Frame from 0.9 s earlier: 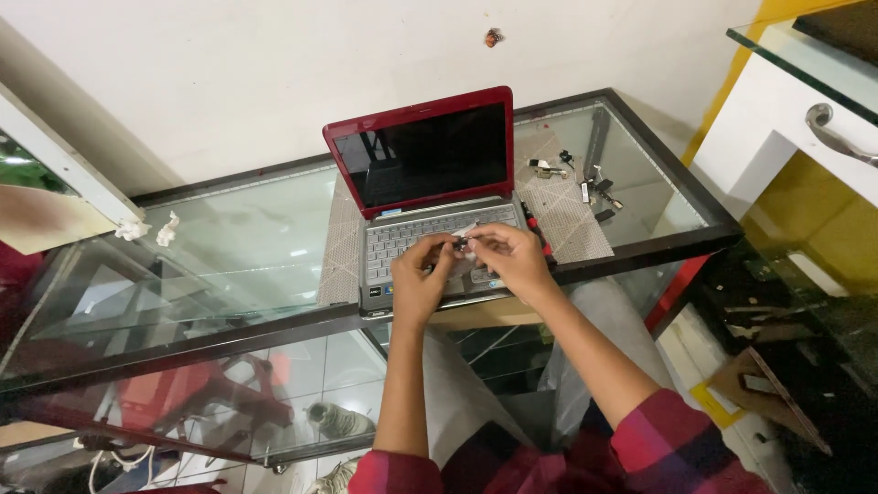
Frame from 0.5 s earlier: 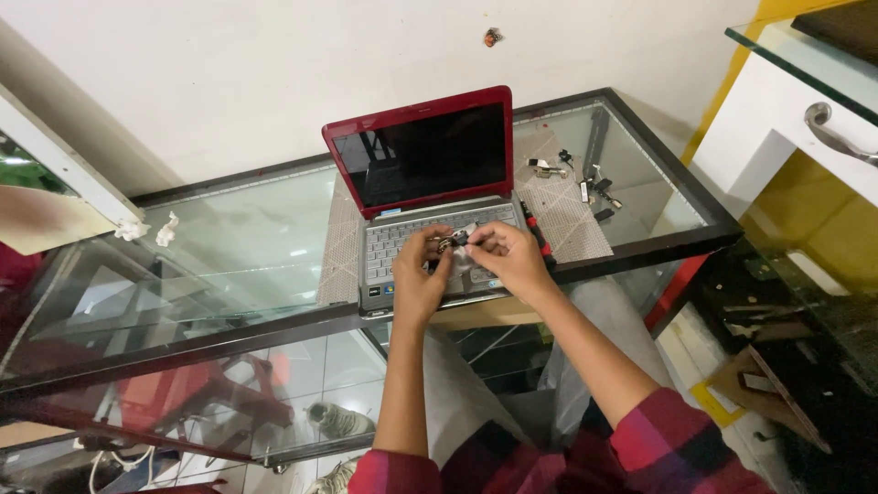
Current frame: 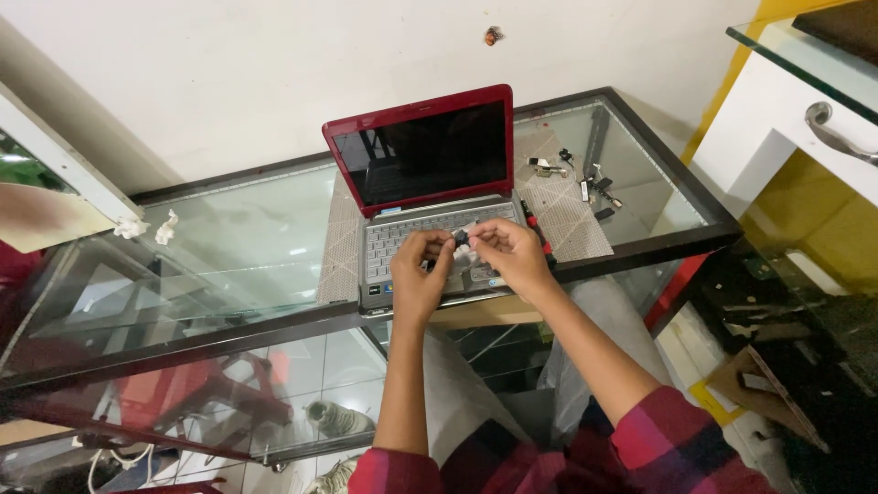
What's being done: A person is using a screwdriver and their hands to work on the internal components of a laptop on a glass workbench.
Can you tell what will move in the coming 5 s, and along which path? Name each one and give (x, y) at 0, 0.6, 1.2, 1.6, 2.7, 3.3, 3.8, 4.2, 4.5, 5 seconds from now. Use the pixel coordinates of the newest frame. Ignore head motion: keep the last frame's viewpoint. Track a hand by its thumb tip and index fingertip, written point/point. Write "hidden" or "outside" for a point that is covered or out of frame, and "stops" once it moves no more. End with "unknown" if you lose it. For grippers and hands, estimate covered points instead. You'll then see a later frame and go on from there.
left hand: (452, 242)/(450, 237) (457, 247)/(447, 232) (455, 242)/(447, 229) (459, 242)/(451, 235) (461, 225)/(451, 221) (457, 223)/(454, 217) (467, 236)/(459, 224) (471, 237)/(460, 233) (458, 228)/(459, 246) (466, 232)/(458, 218)
right hand: (471, 243)/(468, 233) (471, 248)/(469, 233) (473, 246)/(469, 228) (475, 241)/(472, 230) (471, 223)/(467, 214) (468, 223)/(466, 213) (471, 223)/(468, 214) (474, 228)/(466, 210) (471, 229)/(474, 219) (468, 226)/(478, 226)

